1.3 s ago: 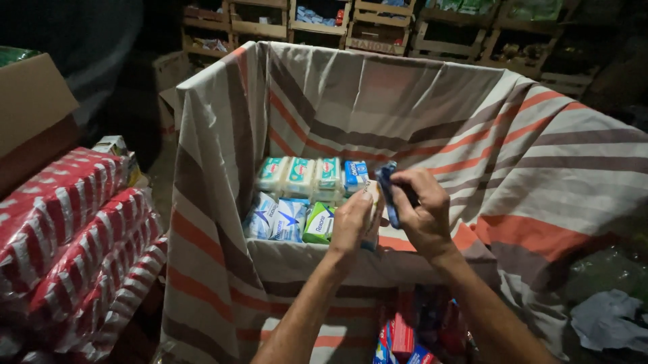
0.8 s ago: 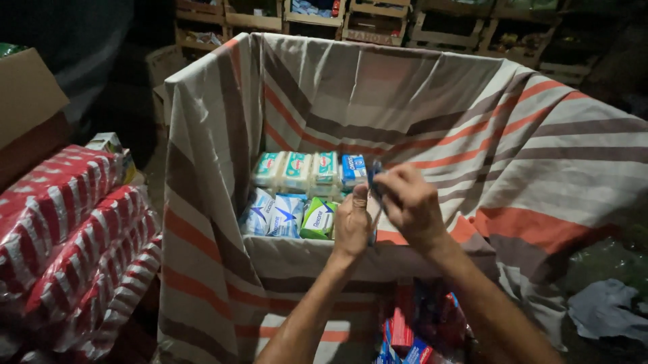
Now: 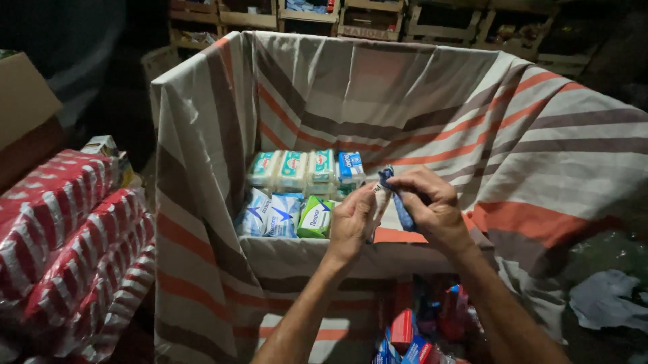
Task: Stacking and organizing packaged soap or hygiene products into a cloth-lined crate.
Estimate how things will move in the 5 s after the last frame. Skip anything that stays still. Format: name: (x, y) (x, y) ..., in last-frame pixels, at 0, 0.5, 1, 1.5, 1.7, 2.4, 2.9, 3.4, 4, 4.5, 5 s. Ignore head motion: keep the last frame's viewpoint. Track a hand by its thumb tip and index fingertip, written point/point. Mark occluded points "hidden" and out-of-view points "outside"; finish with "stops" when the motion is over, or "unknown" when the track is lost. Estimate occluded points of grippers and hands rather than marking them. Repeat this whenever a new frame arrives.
beige wrapped soap bar: (377, 205) (362, 201) (368, 199) (373, 205) (372, 221) (380, 217) (366, 201) (353, 199) (353, 202) (356, 213) (363, 209)
blue wiping cloth: (398, 200) (373, 237) (369, 230) (367, 222) (375, 193) (379, 186) (363, 224) (354, 227) (364, 231) (363, 190) (392, 182)
left hand: (368, 191)/(375, 183) (356, 185)/(372, 188) (357, 186)/(364, 185) (357, 185)/(363, 185) (363, 188)/(373, 189) (369, 194)/(375, 200) (353, 187)/(362, 188) (336, 184)/(356, 185) (336, 184)/(355, 185) (347, 175)/(363, 179) (369, 185)/(371, 185)
right hand: (399, 186)/(388, 179) (379, 229)/(372, 216) (374, 240)/(361, 223) (374, 245)/(359, 233) (384, 205)/(373, 192) (388, 189)/(372, 180) (369, 232)/(357, 216) (365, 237)/(355, 236) (365, 235)/(363, 234) (363, 201)/(361, 190) (399, 186)/(399, 173)

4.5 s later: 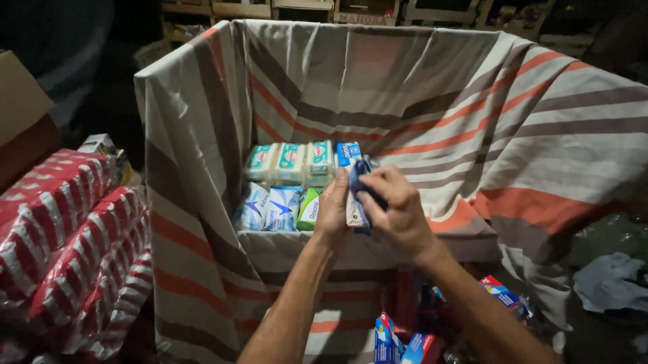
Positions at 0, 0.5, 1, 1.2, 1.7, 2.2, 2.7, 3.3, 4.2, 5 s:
beige wrapped soap bar: (354, 205) (361, 202) (366, 189) (365, 208) (366, 204) (367, 197) (370, 207) (366, 203) (349, 194) (349, 199)
blue wiping cloth: (360, 182) (391, 173) (364, 208) (375, 165) (384, 192) (375, 204) (380, 170) (395, 199) (378, 214) (425, 255)
left hand: (345, 167)/(362, 171) (367, 177)/(369, 177) (358, 179)/(364, 175) (367, 176)/(371, 171) (369, 181)/(363, 179) (365, 180)/(376, 177) (378, 200)/(373, 179) (355, 178)/(365, 172) (324, 175)/(340, 169) (334, 174)/(334, 159)
right hand: (361, 193)/(359, 182) (398, 177)/(398, 163) (364, 218)/(360, 213) (375, 172)/(373, 169) (387, 198)/(384, 199) (376, 210)/(369, 213) (388, 187)/(373, 173) (396, 208)/(391, 199) (379, 205)/(381, 192) (428, 252)/(426, 243)

